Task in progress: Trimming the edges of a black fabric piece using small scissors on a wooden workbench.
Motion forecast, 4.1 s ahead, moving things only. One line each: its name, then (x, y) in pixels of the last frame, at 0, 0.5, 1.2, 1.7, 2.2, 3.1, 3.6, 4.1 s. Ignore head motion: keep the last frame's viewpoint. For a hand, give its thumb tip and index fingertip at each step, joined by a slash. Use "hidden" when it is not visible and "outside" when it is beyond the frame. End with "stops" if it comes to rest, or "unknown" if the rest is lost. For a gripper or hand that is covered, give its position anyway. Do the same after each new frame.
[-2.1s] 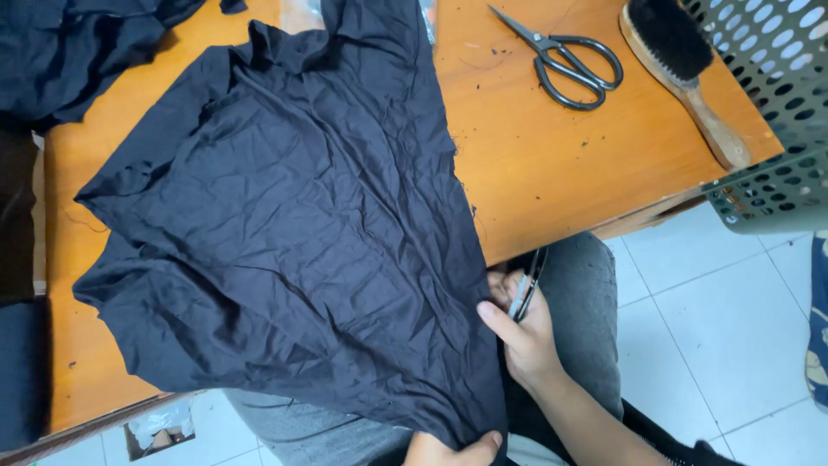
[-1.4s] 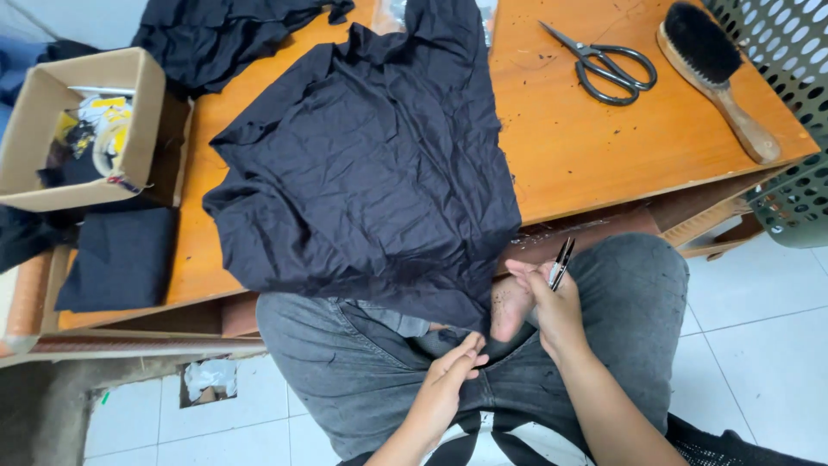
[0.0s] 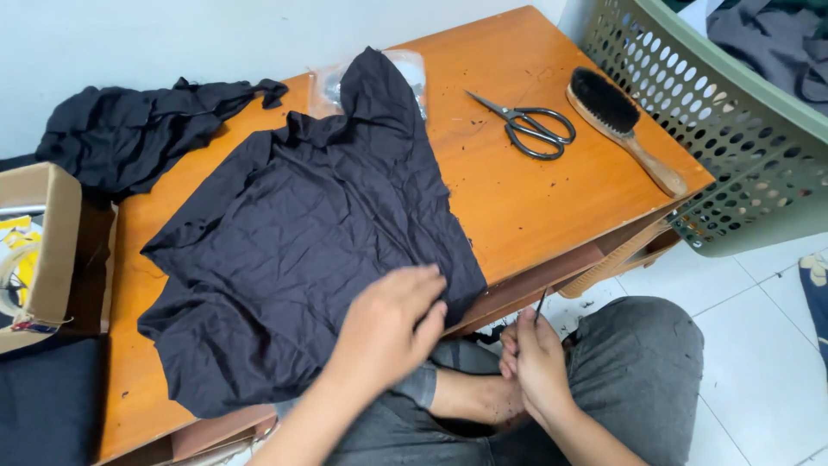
black fabric piece: (317, 246) (326, 239) (333, 227) (322, 261) (330, 236) (337, 245) (338, 249) (342, 252)
small thread snips: (537, 313) (494, 300) (504, 336) (529, 338) (529, 321) (505, 334) (505, 327) (508, 326)
left hand: (437, 302)/(442, 279) (440, 162)/(440, 129) (423, 121)/(421, 83) unknown
right hand: (526, 304)/(517, 332) (460, 309)/(491, 302) (474, 355)/(488, 359) (482, 359)/(521, 342) (487, 347)/(521, 334) (509, 316)/(482, 326) (514, 310)/(483, 324) (511, 303)/(482, 321)

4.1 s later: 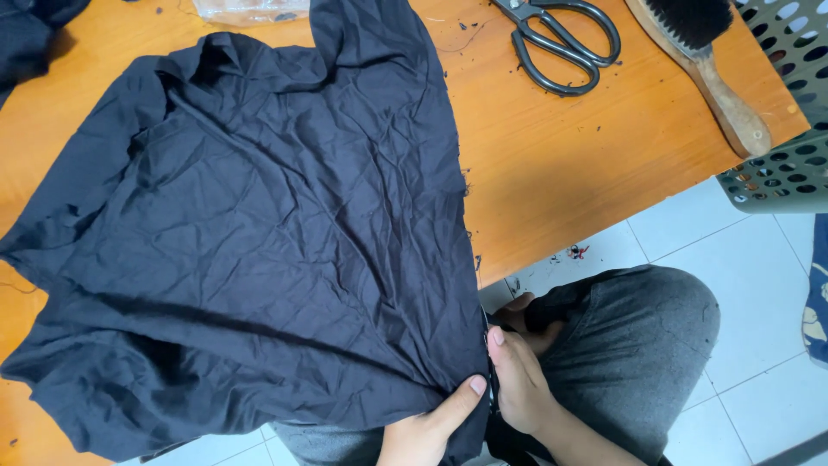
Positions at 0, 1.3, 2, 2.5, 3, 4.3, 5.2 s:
small thread snips: (490, 356) (492, 352) (489, 345) (490, 345) (491, 343) stops
left hand: (479, 377)/(446, 332) (479, 384)/(431, 335) (477, 387)/(434, 335) (478, 388)/(437, 337) (479, 389)/(431, 336) (480, 397)/(431, 345) (481, 399)/(436, 348)
right hand: (497, 330)/(458, 341) (500, 325)/(462, 325) (498, 313)/(458, 324) (495, 309)/(456, 326) (496, 308)/(451, 307) (497, 308)/(478, 342) (493, 307)/(461, 324)

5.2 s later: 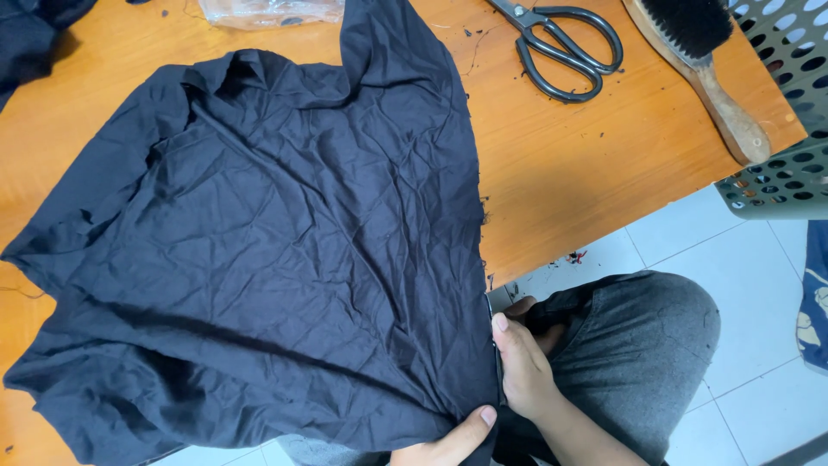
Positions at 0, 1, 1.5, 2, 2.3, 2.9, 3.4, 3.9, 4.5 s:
black fabric piece: (288, 250) (289, 252) (290, 253) (297, 279) (304, 281) (283, 257) (290, 276) (287, 261) (287, 257)
small thread snips: (495, 344) (509, 339) (510, 352) (526, 369) (514, 388) (547, 393) (538, 424) (532, 401) (497, 366)
right hand: (499, 314)/(467, 331) (534, 319)/(498, 345) (464, 358)/(499, 367) (478, 378)/(518, 381) (473, 398)/(513, 394) (491, 393)/(536, 401) (477, 411)/(526, 430) (490, 397)/(524, 409) (507, 353)/(476, 380)

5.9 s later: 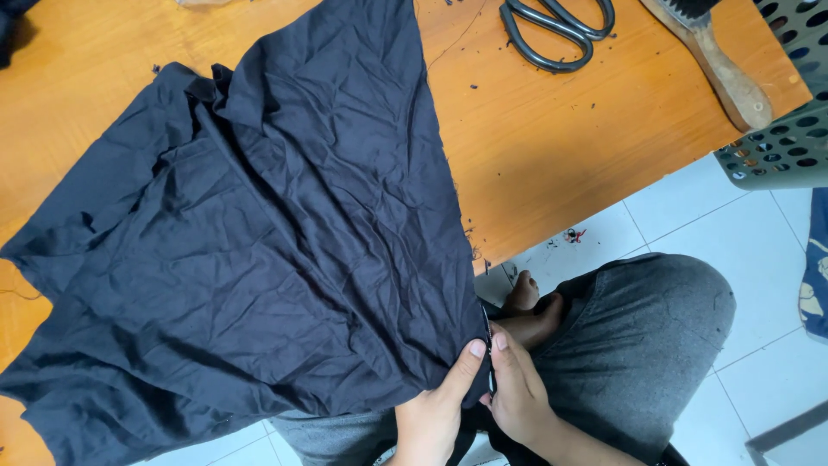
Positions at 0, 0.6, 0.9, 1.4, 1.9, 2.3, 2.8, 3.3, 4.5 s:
left hand: (477, 343)/(447, 310) (480, 344)/(441, 307) (480, 344)/(447, 308) (477, 343)/(435, 307) (476, 343)/(443, 308) (478, 345)/(441, 308) (479, 346)/(449, 311) (481, 347)/(457, 328) (480, 352)/(451, 318)
right hand: (504, 335)/(465, 321) (506, 335)/(465, 322) (506, 334)/(467, 318) (506, 333)/(466, 336) (502, 335)/(463, 353) (505, 338)/(465, 335) (506, 334)/(463, 323) (499, 326)/(459, 345) (497, 325)/(464, 351)

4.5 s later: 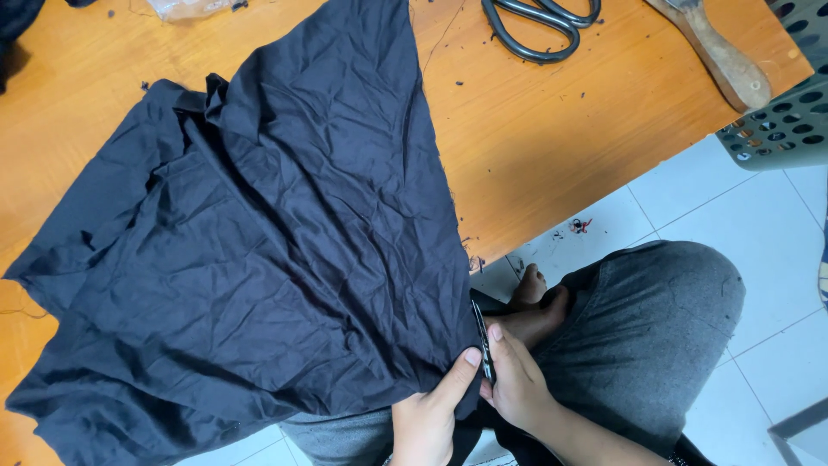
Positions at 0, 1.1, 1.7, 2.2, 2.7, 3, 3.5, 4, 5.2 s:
black fabric piece: (278, 247) (286, 248) (287, 249) (288, 249) (292, 251) stops
small thread snips: (483, 344) (484, 328) (483, 324) (485, 319) (486, 313) stops
left hand: (475, 352)/(446, 319) (481, 360)/(453, 317) (484, 365)/(443, 317) (485, 368)/(446, 321) (488, 373)/(444, 323) (488, 372)/(447, 322) (487, 372)/(444, 323) (486, 372)/(447, 325) (490, 383)/(440, 331)
right hand: (494, 323)/(462, 351) (496, 317)/(452, 307) (495, 313)/(454, 302) (500, 312)/(460, 302) (498, 307)/(464, 289) (498, 301)/(455, 287) (496, 303)/(459, 285) (495, 304)/(453, 288) (497, 300)/(458, 284)

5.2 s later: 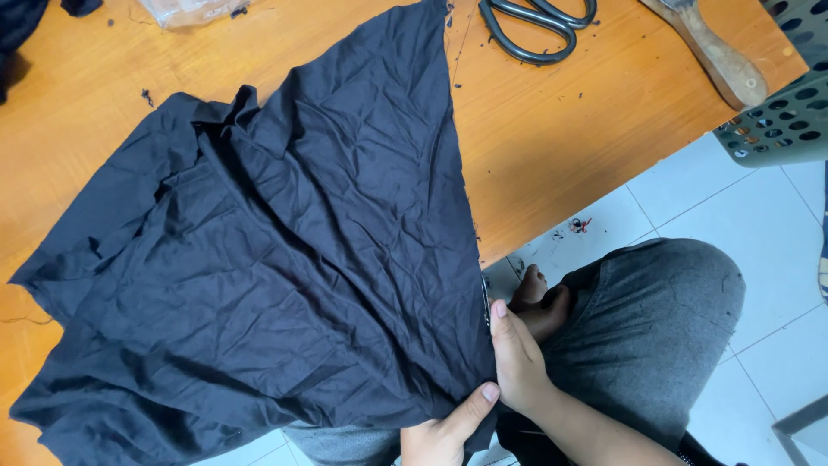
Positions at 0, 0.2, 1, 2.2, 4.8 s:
large black-handled scissors: (519, 5) (519, 5) (519, 5) (519, 5) outside
left hand: (493, 385)/(442, 334) (494, 386)/(443, 334) (495, 393)/(444, 342) (497, 399)/(442, 346) (548, 11)/outside

